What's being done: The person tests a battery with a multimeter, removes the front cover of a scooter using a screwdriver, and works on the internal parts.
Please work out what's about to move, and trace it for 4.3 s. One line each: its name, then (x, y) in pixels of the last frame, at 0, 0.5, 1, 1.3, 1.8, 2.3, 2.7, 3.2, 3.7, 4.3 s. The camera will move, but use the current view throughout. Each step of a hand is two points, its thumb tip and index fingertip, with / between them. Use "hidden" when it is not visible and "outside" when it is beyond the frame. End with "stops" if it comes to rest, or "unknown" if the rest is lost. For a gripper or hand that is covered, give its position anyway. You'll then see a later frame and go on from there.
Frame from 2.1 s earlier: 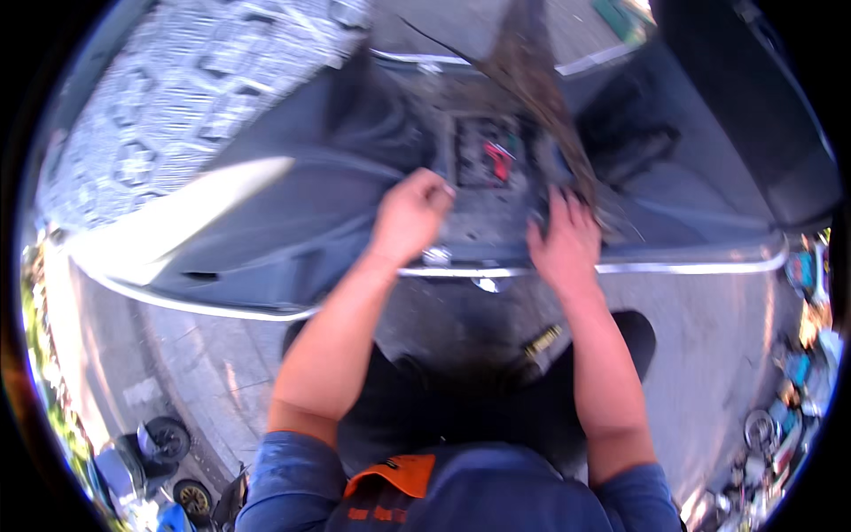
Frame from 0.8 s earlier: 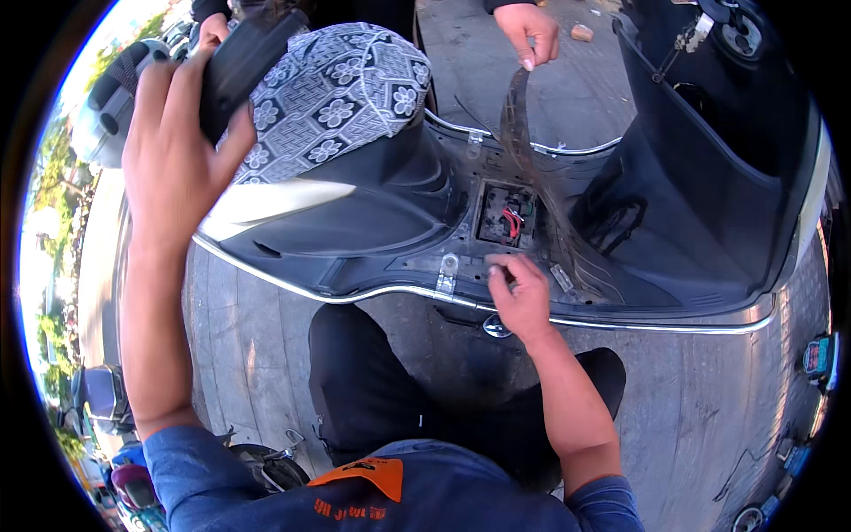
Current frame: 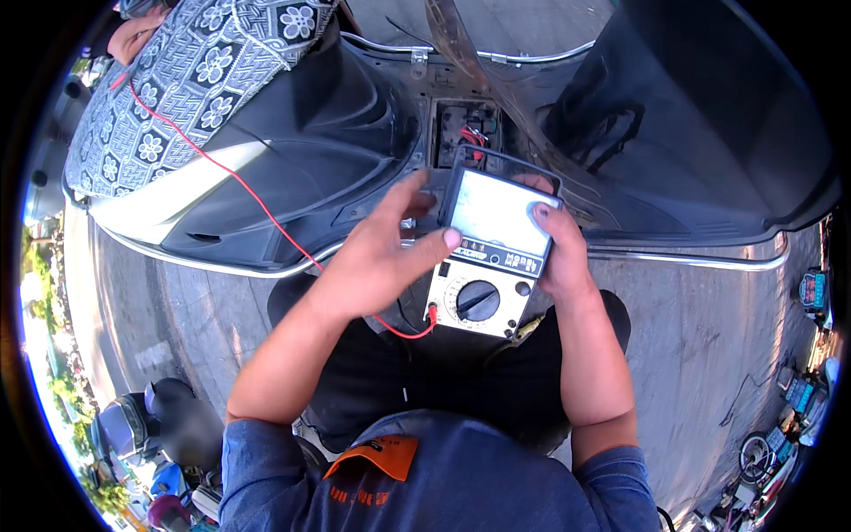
analog multimeter: (489, 250) (453, 185) (471, 189) (472, 191) (474, 193) (474, 189) (439, 189) (485, 343) (493, 337) (475, 323)
red test probe with lead: (121, 81) (173, 128) (367, 215) (367, 215) (367, 215) (367, 215) (374, 221) (383, 228) (417, 211) (482, 212)
left hand: (449, 236)/(424, 188) (430, 181)/(442, 176) (451, 184)/(459, 175) (451, 182)/(459, 174) (455, 181)/(463, 175) (456, 181)/(464, 172) (393, 193)/(450, 174) (453, 338)/(519, 305) (448, 333)/(517, 291) (447, 324)/(500, 288)
right hand: (538, 206)/(507, 184) (483, 232)/(501, 227) (481, 232)/(494, 223) (493, 235)/(482, 218) (485, 232)/(483, 222) (485, 228)/(486, 220) (481, 227)/(478, 200) (422, 251)/(403, 220) (424, 218)/(429, 213) (606, 209)/(581, 237)

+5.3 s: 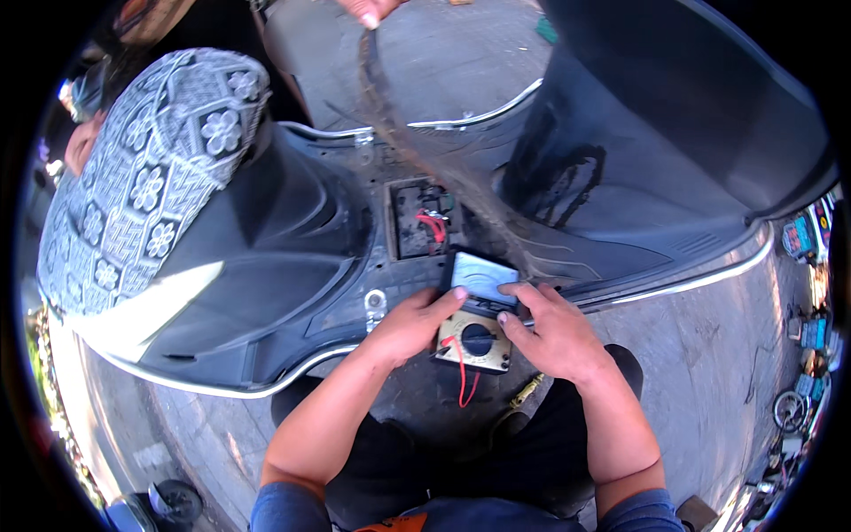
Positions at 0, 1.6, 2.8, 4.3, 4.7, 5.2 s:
red test probe with lead: hidden (498, 289) (408, 312) (443, 243) stops
black test probe with lead: hidden (374, 291) (425, 306) (379, 228) (374, 225) (397, 199)
left hand: (461, 288)/(459, 309) (392, 280)/(401, 266) (359, 314)/(413, 326) (380, 228)/(392, 217) (371, 221)/(383, 215) (392, 196)/(400, 191)
right hand: (508, 321)/(512, 293) (471, 392)/(452, 379) (423, 351)/(420, 314) (460, 241)/(460, 233) (456, 239)/(458, 231) (455, 248)/(455, 243)

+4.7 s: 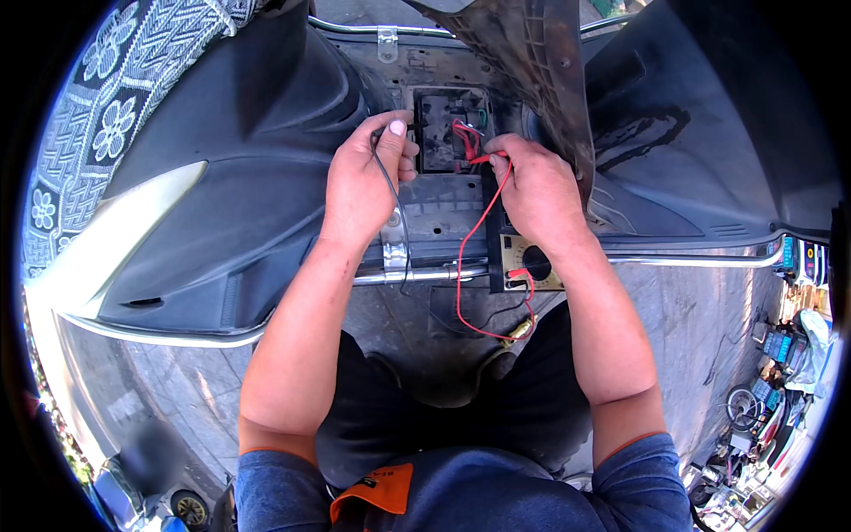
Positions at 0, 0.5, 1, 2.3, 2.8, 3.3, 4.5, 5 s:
red test probe with lead: (487, 158) (480, 162) (481, 162) hidden hidden (493, 138) stops
black test probe with lead: (407, 128) (429, 104) (418, 99) (415, 93) (409, 95) (411, 72) (436, 143) (434, 144)
left hand: (401, 123)/(412, 118) (424, 99)/(428, 97) (434, 90)/(427, 90) (430, 88)/(426, 90) (427, 87)/(421, 89) (393, 67)/(402, 65) (417, 122)/(426, 132) (422, 123)/(430, 132)
right hand: (497, 159)/(499, 151) (493, 168)/(493, 163) (491, 182)/(491, 172) (474, 183)/(475, 171) (469, 184)/(472, 174) (519, 167)/(521, 146) (511, 167)/(508, 139) (509, 159)/(505, 137)

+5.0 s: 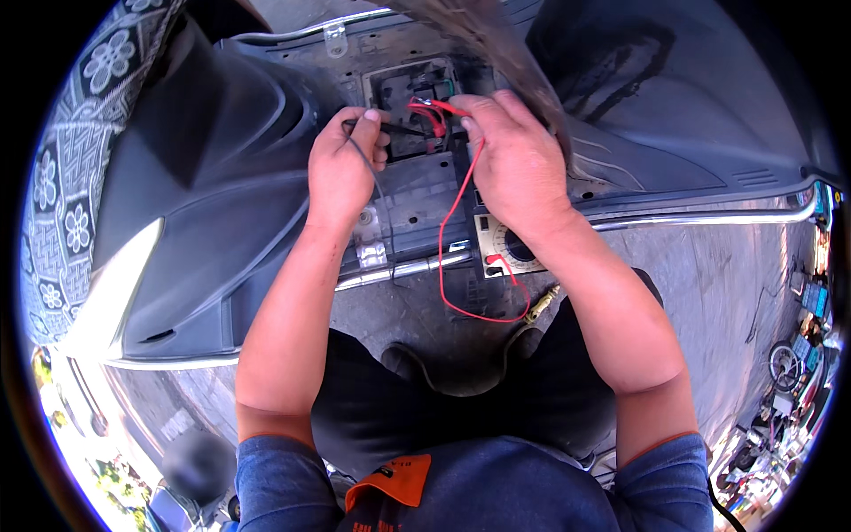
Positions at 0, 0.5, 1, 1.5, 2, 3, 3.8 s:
red test probe with lead: (448, 108) (451, 107) (451, 107) (447, 106) (442, 107) hidden (429, 107)
black test probe with lead: (395, 129) (409, 130) (356, 111) (373, 79) (376, 77) (358, 80) (362, 81)
left hand: (375, 112)/(389, 117) (396, 115)/(403, 123) (364, 93)/(367, 95) (386, 66)/(388, 70) (385, 64)/(383, 70) (375, 66)/(380, 72) (379, 68)/(380, 72)
right hand: (472, 128)/(463, 105) (477, 116)/(467, 99) (476, 116)/(464, 98) (477, 132)/(461, 105) (473, 121)/(460, 103) (436, 147)/(440, 132) (462, 140)/(458, 122)

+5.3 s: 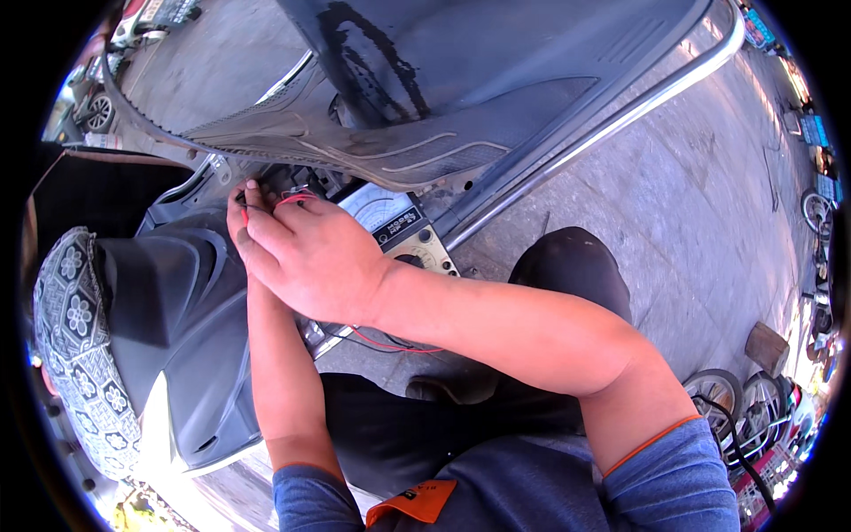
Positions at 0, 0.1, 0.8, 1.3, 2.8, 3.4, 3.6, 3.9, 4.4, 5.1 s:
analog multimeter: (396, 230) (396, 230) (396, 230) (396, 230) (415, 186) (424, 202) (419, 226) (434, 270) (525, 318) (498, 294)
red test probe with lead: hidden hidden (268, 245) (260, 287) (379, 204) (371, 197) (360, 229) (380, 286) (469, 300) (463, 280)
black test probe with lead: (245, 198) (248, 194) (244, 202) (307, 304) hidden (364, 189) (354, 223) (367, 272) hidden hidden
left hand: (253, 183)/(255, 181) (256, 175)/(261, 177) (252, 205)/(251, 192) (304, 321)/(295, 256) (391, 225)/(391, 220) (392, 217)/(388, 220) (379, 249)/(377, 250) (430, 317)/(391, 297) (492, 357)/(472, 309) (490, 346)/(486, 326)
right hand: (275, 262)/(257, 229) (274, 270)/(252, 232) (317, 260)/(285, 253) (335, 303)/(288, 311) (424, 205)/(429, 133) (432, 234)/(441, 163) (422, 270)/(437, 198) (451, 324)/(469, 260) (531, 262)/(555, 203) (469, 373)/(471, 362)

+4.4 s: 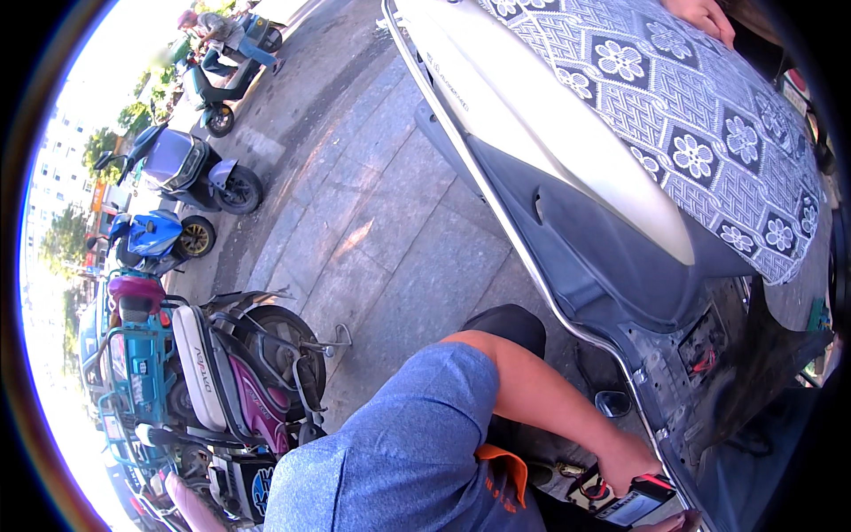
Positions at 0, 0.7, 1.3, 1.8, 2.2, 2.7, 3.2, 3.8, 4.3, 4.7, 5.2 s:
analog multimeter: (633, 503) (603, 462) (583, 436) (581, 432) (585, 440) stops
red test probe with lead: (657, 480) (614, 438) (589, 414) (600, 409) stops
left hand: (615, 492)/(639, 474) (546, 450)/(556, 441) (570, 425)/(577, 411) (578, 421)/(579, 409) (563, 317)/(568, 358) (566, 305)/(568, 346) (555, 312)/(561, 353) (539, 357)/(549, 420) (569, 434)/(563, 470) outside unknown
right hand: (687, 511)/(695, 510) (575, 465)/(576, 462) (564, 453)/(567, 449) (595, 440)/(597, 433) (698, 526)/(710, 522) unknown

